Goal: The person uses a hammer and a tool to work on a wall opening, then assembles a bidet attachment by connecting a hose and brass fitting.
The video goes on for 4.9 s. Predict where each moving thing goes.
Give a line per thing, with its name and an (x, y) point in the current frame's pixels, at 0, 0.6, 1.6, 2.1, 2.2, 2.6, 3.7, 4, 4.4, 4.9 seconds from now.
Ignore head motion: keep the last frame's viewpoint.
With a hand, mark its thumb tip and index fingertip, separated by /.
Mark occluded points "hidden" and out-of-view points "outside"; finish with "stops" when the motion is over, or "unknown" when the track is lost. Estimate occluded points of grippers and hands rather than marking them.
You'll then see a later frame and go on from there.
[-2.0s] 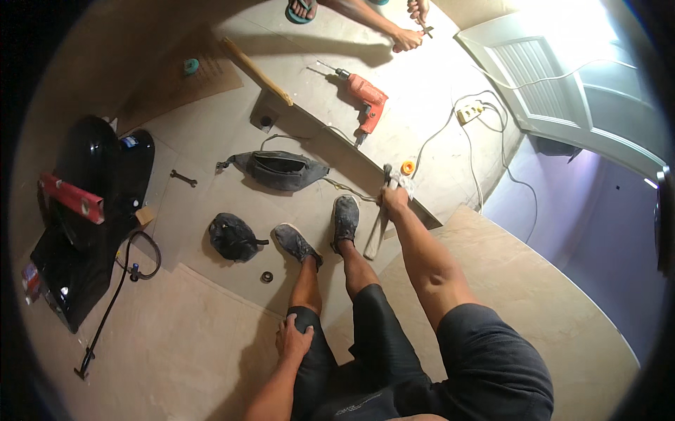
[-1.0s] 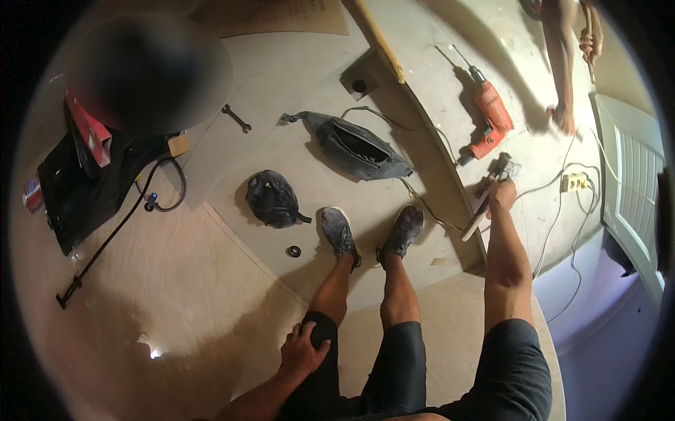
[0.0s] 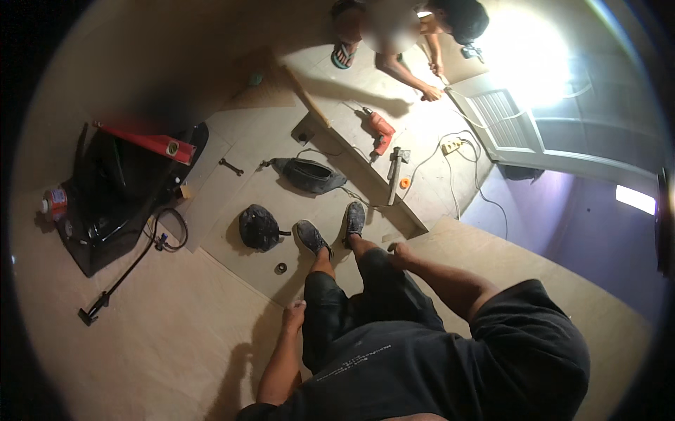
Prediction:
left hand: (304, 301)/(299, 302) (271, 322)/(272, 320) (303, 336)/(302, 336) (320, 350)/(317, 350) (317, 359)/(310, 357) (304, 362)/(305, 360) (301, 258)/(300, 264) (256, 223)/(253, 233) (255, 225)/(251, 232) (275, 242)/(267, 237)
right hand: (385, 258)/(388, 252) (368, 227)/(367, 224) (398, 196)/(400, 196) (381, 202)/(382, 201) (380, 225)/(382, 220) (397, 235)/(397, 231) (382, 285)/(383, 266) (370, 291)/(373, 268) (370, 289)/(372, 266) (349, 258)/(351, 245)

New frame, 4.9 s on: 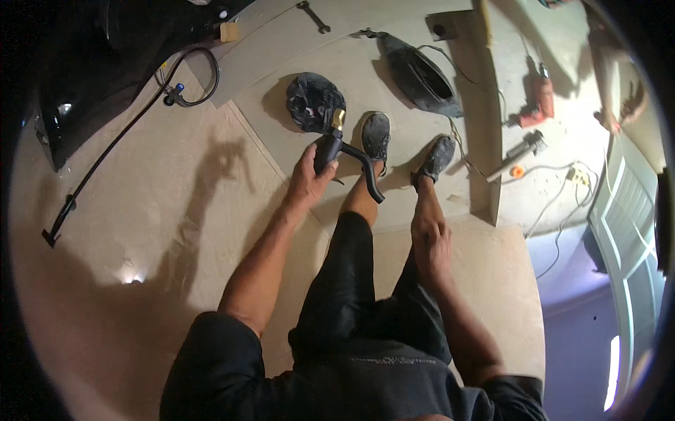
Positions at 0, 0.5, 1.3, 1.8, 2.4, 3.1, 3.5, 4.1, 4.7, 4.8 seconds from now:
black mixer faucet with brass fitting: (332, 151) (408, 246) (447, 384) (499, 384) (531, 313) (478, 196) (525, 236) (542, 234) (519, 226) (520, 226)
left hand: (335, 162)/(326, 145) (414, 301)/(421, 274) (458, 403)/(472, 360) (520, 389)/(520, 375) (562, 315)/(558, 313) (497, 129)/(486, 150) (557, 202)/(540, 205) (570, 201)/(559, 209) (541, 184)/(532, 198) (543, 183)/(533, 198)
right hand: (417, 237)/(429, 220) (425, 271)/(427, 249) outside/(483, 397) outside/(523, 390) (564, 358)/(564, 330) (503, 290)/(501, 283) (559, 245)/(556, 235) (595, 212)/(588, 208) (621, 198)/(615, 193) (626, 194)/(620, 190)

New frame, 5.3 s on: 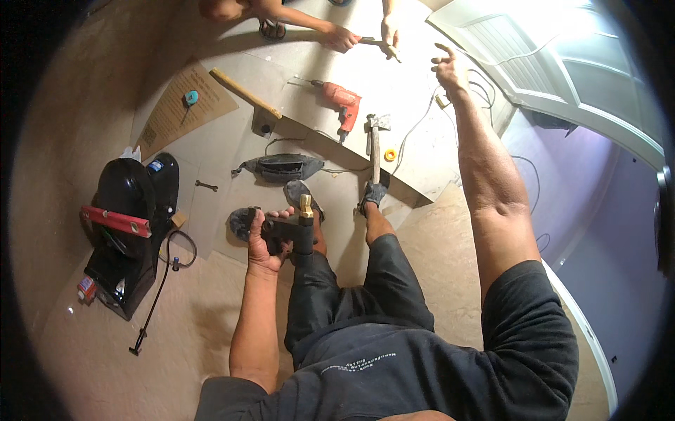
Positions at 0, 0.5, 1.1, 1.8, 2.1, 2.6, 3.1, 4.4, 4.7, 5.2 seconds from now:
black mixer faucet with brass fitting: (290, 233) (281, 240) (263, 299) (278, 340) (284, 348) (279, 337) (274, 326) (274, 281) stops
whittled wooden stick: hidden (380, 74) (356, 284) (380, 309) (388, 321) (392, 319) (400, 288) (396, 39) (408, 31) (429, 37)
left hand: (257, 210)/(273, 215) (249, 217)/(268, 220) (238, 270)/(256, 273) (264, 314)/(275, 315) (274, 321)/(283, 320) (273, 311)/(282, 315) (256, 295)/(268, 300) (245, 254)/(259, 262) stops
right hand: (433, 65)/(434, 46) (387, 82)/(382, 71) (334, 290)/(329, 279) (346, 328)/(340, 323) (354, 328)/(353, 325) (356, 323)/(356, 321) (376, 270)/(368, 256) (399, 71)/(391, 56) (398, 54)/(391, 42) (409, 58)/(406, 50)

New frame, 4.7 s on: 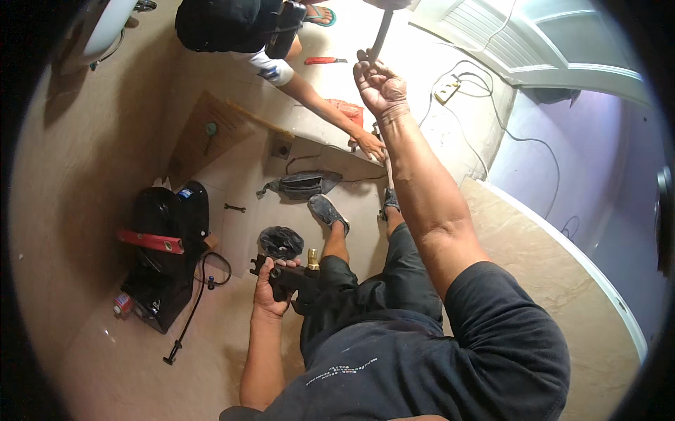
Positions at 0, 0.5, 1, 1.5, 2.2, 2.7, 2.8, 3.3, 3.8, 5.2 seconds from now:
black mixer faucet with brass fitting: (294, 281) (293, 278) (294, 278) (281, 300) (272, 300) (265, 299) (265, 298) (273, 297) (288, 293) (290, 313)
whittled wooden stick: (381, 38) (404, 39) hidden hidden hidden hidden hidden hidden hidden hidden
left hand: (267, 257)/(282, 264) (264, 254)/(279, 261) (262, 257)/(275, 262) (236, 284)/(253, 281) (225, 292)/(244, 288) (220, 293)/(237, 292) (219, 292)/(236, 291) (226, 291)/(244, 290) (241, 283)/(257, 285) (232, 292)/(255, 289)
right hand: (377, 61)/(369, 52) (389, 63)/(386, 55) (418, 122)/(415, 113) (416, 238)/(411, 230) (360, 285)/(356, 274) (373, 233)/(371, 204) (402, 221)/(403, 199) (430, 233)/(430, 222) (439, 229)/(440, 219) (325, 344)/(316, 296)

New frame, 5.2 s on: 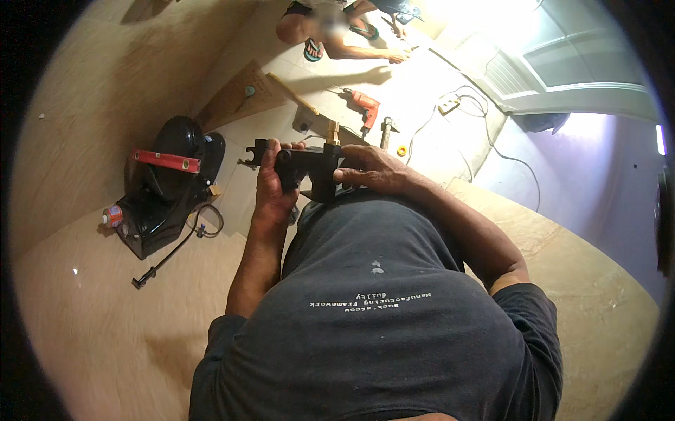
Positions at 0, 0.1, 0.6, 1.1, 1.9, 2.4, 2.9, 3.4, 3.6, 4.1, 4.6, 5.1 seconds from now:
black mixer faucet with brass fitting: (309, 165) (309, 165) (309, 160) (310, 163) (313, 168) (311, 168) (312, 166) (317, 170) (325, 174) (337, 182) (323, 174) (320, 163)
left hand: (268, 141)/(285, 147) (268, 141)/(286, 146) (269, 137)/(287, 142) (268, 137)/(288, 140) (275, 141)/(295, 148) (275, 140)/(294, 147) (277, 139)/(296, 147) (288, 143)/(307, 150) (296, 148)/(312, 155) (310, 159)/(322, 168) (291, 150)/(305, 158) (282, 137)/(300, 145)
right hand: (336, 176)/(332, 160) (335, 177)/(332, 160) (337, 171)/(336, 160) (338, 172)/(343, 163) (338, 182)/(348, 173) (337, 179)/(341, 172) (338, 178)/(344, 171) (340, 179)/(342, 165) (344, 184)/(348, 170) (351, 183)/(352, 176) (344, 177)/(346, 170) (345, 175)/(346, 164)

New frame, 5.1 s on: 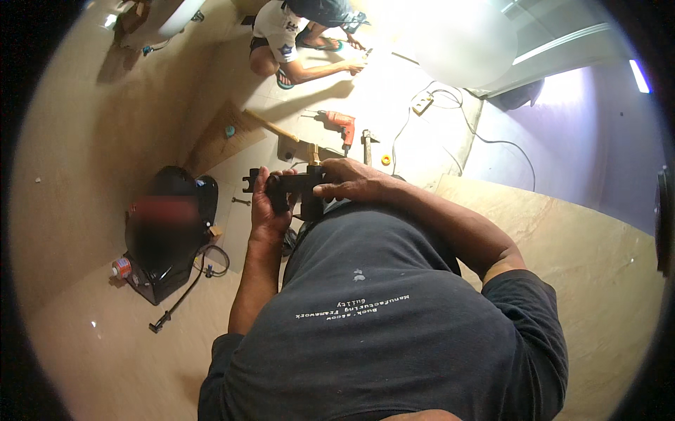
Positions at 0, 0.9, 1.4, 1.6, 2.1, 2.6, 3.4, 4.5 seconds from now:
black mixer faucet with brass fitting: (296, 186) (291, 186) (290, 185) (289, 187) (282, 189) (285, 192) (291, 191) (297, 238)
left hand: (259, 169)/(276, 174) (255, 169)/(272, 176) (254, 168)/(271, 174) (254, 170)/(271, 174) (244, 172)/(265, 173) (246, 173)/(264, 176) (225, 199)/(267, 182) (273, 259)/(281, 248)
right hand: (317, 193)/(320, 182) (309, 192)/(314, 182) (308, 192)/(312, 181) (309, 192)/(313, 181) (306, 186)/(308, 183) (313, 174)/(308, 176) (318, 187)/(316, 184) (305, 210)/(305, 214)

